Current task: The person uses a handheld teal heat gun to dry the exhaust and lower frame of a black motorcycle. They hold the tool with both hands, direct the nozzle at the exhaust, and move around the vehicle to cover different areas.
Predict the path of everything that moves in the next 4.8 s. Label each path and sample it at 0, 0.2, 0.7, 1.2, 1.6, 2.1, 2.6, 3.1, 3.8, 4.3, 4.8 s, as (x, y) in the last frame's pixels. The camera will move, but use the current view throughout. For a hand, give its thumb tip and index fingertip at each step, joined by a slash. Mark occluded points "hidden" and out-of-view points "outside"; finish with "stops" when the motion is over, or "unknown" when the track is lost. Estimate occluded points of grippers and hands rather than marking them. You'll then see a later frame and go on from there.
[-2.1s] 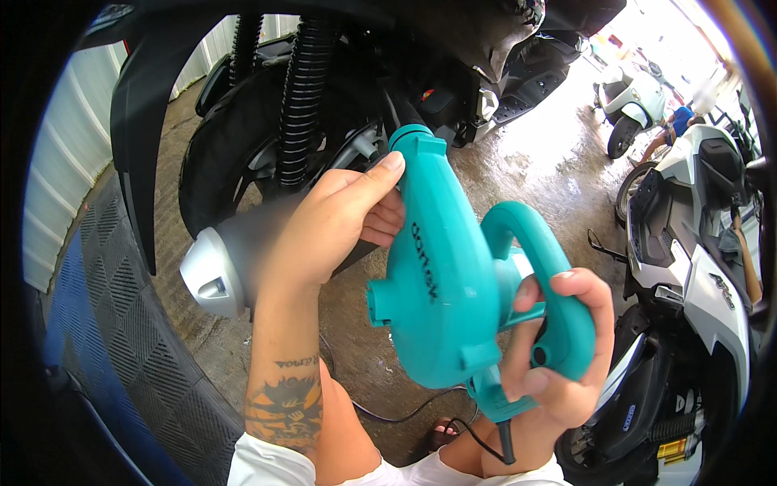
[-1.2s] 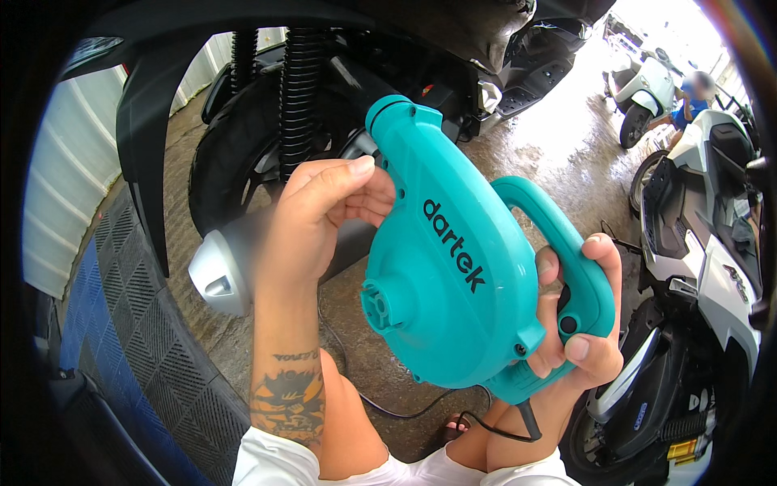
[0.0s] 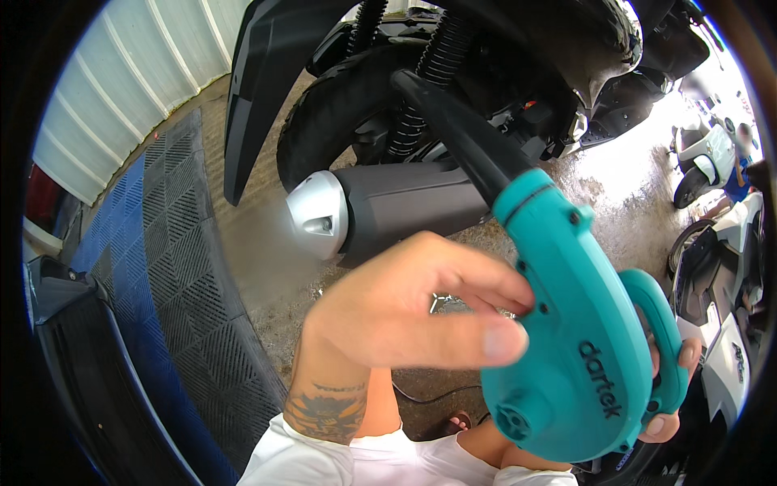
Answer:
teal handheld corded blower: (571, 334) (626, 347) (616, 344) (584, 353) (577, 352) (596, 332) (506, 243) (473, 198) (475, 315) (447, 298) (456, 285)
left hand: (530, 347)/(549, 306) (590, 380)/(589, 324) (588, 369)/(586, 327) (539, 328)/(538, 337) (531, 316)/(535, 333) (562, 398)/(567, 286) (401, 170)/(458, 152) (340, 128)/(418, 114) (370, 270)/(454, 253) (360, 243)/(431, 225) (330, 242)/(420, 211)
right hand: (652, 411)/(663, 329) (622, 409)/(631, 328) (625, 403)/(637, 325) (668, 417)/(685, 341) (672, 413)/(682, 335) (632, 420)/(669, 340) (598, 382)/(660, 273) (622, 310)/(632, 168) outside/(667, 407) outside/(635, 412) (598, 445)/(672, 297)

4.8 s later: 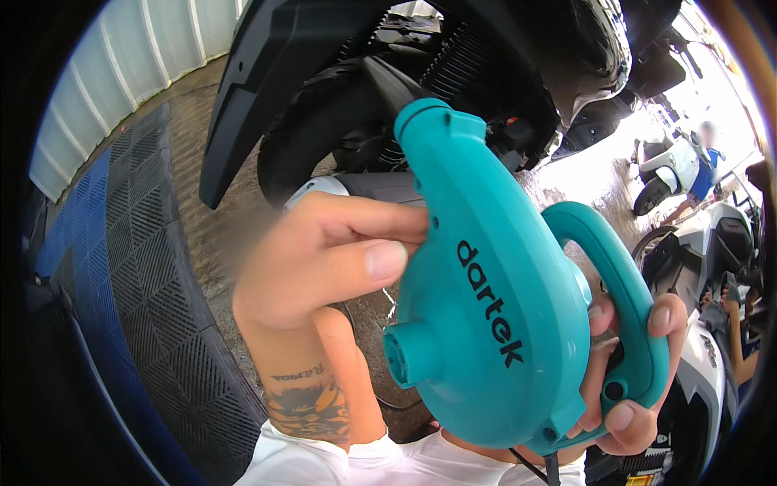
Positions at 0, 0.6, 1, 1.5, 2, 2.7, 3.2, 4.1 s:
teal handheld corded blower: (498, 292) (500, 294) (569, 348) (580, 349) (579, 312) (602, 304) (597, 316) (572, 287)
left hand: (385, 254)/(444, 222) (341, 289)/(405, 225) (453, 420)/(517, 323) (468, 431)/(537, 328) (450, 364)/(507, 281) (545, 334)/(562, 268) (441, 192)/(415, 155) (417, 231)/(400, 163)
right hand: (622, 407)/(658, 292) (638, 384)/(646, 260) (673, 406)/(689, 320) (677, 399)/(692, 324) (704, 341)/(693, 257) (697, 355)/(694, 286) (628, 362)/(637, 314) (553, 323)/(569, 304)

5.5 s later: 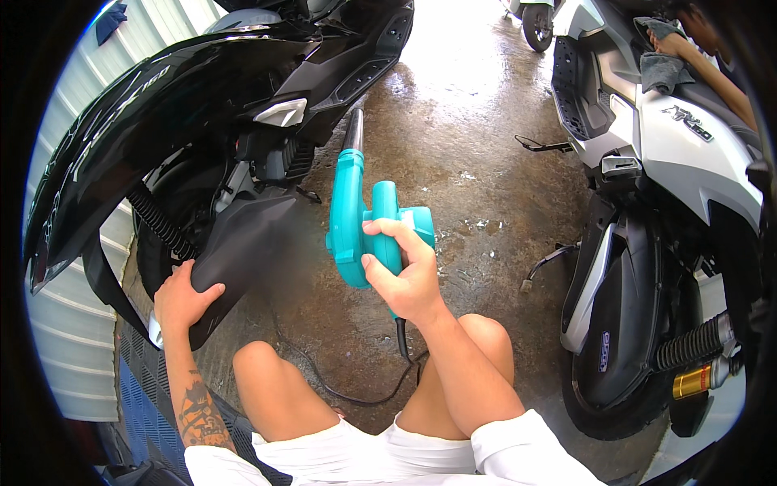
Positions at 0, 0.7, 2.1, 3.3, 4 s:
teal handheld corded blower: (367, 222) (370, 222) (353, 250) (329, 298) (135, 429)
left hand: (218, 290)/(189, 261) (217, 290)/(189, 260) (217, 288)/(187, 259) (219, 287)/(190, 258) outside
right hand: (367, 261)/(368, 232) (369, 258)/(372, 229) (353, 272)/(351, 246) (368, 333)/(360, 300) unknown

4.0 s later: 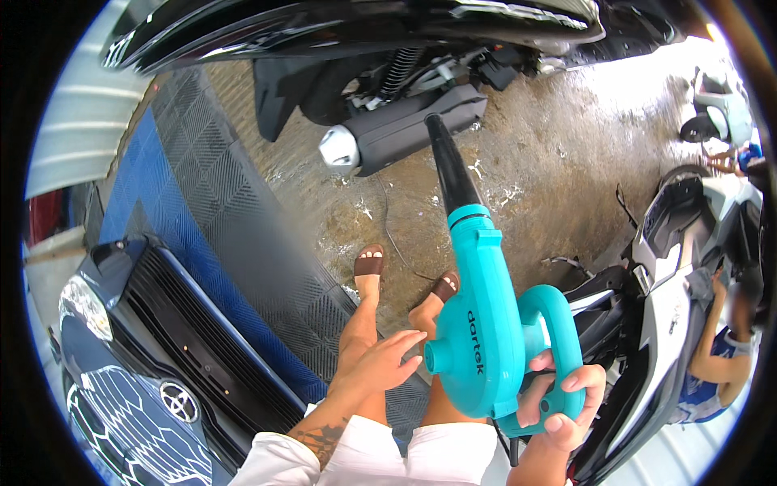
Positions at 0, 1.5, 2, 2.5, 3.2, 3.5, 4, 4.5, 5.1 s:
teal handheld corded blower: (488, 322) (88, 238) (100, 187) (108, 210) (112, 210) (111, 208) (111, 207) (117, 209) (110, 199)
left hand: (413, 358)/(420, 340) (183, 299)/(185, 298) (130, 218)/(137, 201) (114, 173)/(144, 182) (117, 163)/(139, 168) (119, 161)/(141, 167) (121, 158)/(141, 165) (128, 162)/(147, 171) (118, 153)/(136, 165)
right hand: (547, 424)/(568, 378) (76, 300)/(75, 282) (66, 258)/(65, 238) (82, 244)/(88, 241) (100, 231)/(112, 229) (100, 228)/(109, 225) (101, 226)/(110, 223) (104, 227)/(111, 226) (100, 220)/(106, 225)

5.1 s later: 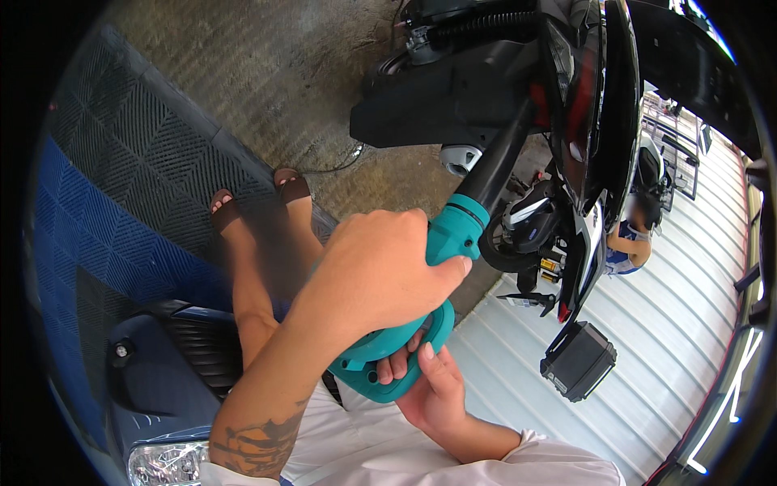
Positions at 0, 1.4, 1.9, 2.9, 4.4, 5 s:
teal handheld corded blower: (407, 322) (388, 32) outside outside hidden hidden
right hand: (431, 347)/(413, 347) (441, 72)/(409, 67) outside outside unknown

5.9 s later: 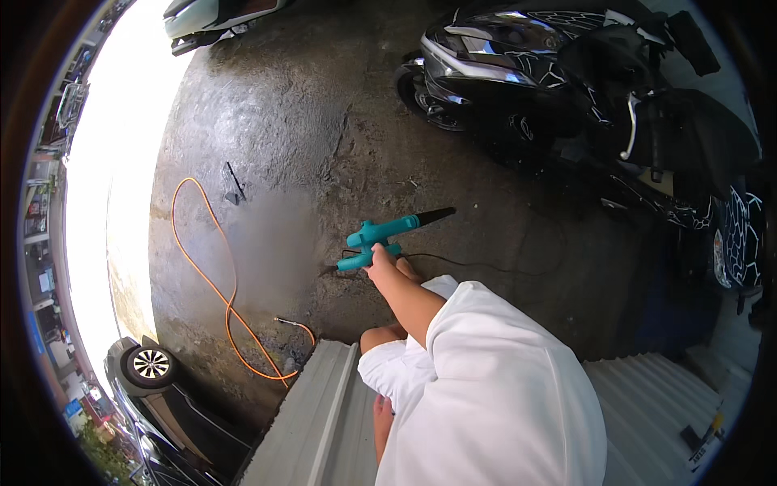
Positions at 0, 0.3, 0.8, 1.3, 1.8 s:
teal handheld corded blower: (379, 237) (385, 238) (439, 293) (427, 328) (421, 311)
left hand: (388, 396)/(379, 393) (362, 382)/(344, 383) (277, 350)/(277, 348) (260, 302)/(255, 295) (255, 284)/(246, 275)
right hand: (373, 242)/(376, 248) (384, 243)/(389, 247) (432, 298)/(434, 300) (418, 332)/(418, 336) (411, 315)/(410, 322)

